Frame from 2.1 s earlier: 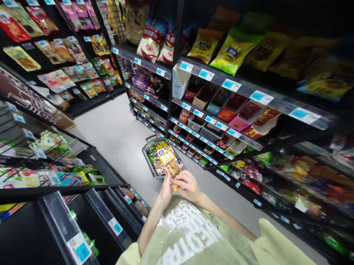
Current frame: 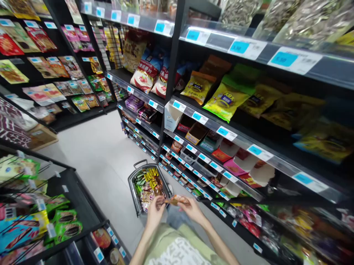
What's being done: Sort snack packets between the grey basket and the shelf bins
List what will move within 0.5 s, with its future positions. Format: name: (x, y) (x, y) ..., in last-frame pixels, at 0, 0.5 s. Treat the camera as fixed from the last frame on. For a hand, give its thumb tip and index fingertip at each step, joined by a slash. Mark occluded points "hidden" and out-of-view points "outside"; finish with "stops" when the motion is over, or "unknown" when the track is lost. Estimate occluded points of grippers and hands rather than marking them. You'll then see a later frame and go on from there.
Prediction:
orange and white snack packet: (174, 200) (193, 174)
left hand: (165, 203)/(163, 197) (178, 156)/(178, 151)
right hand: (178, 203)/(177, 198) (195, 174)/(194, 176)

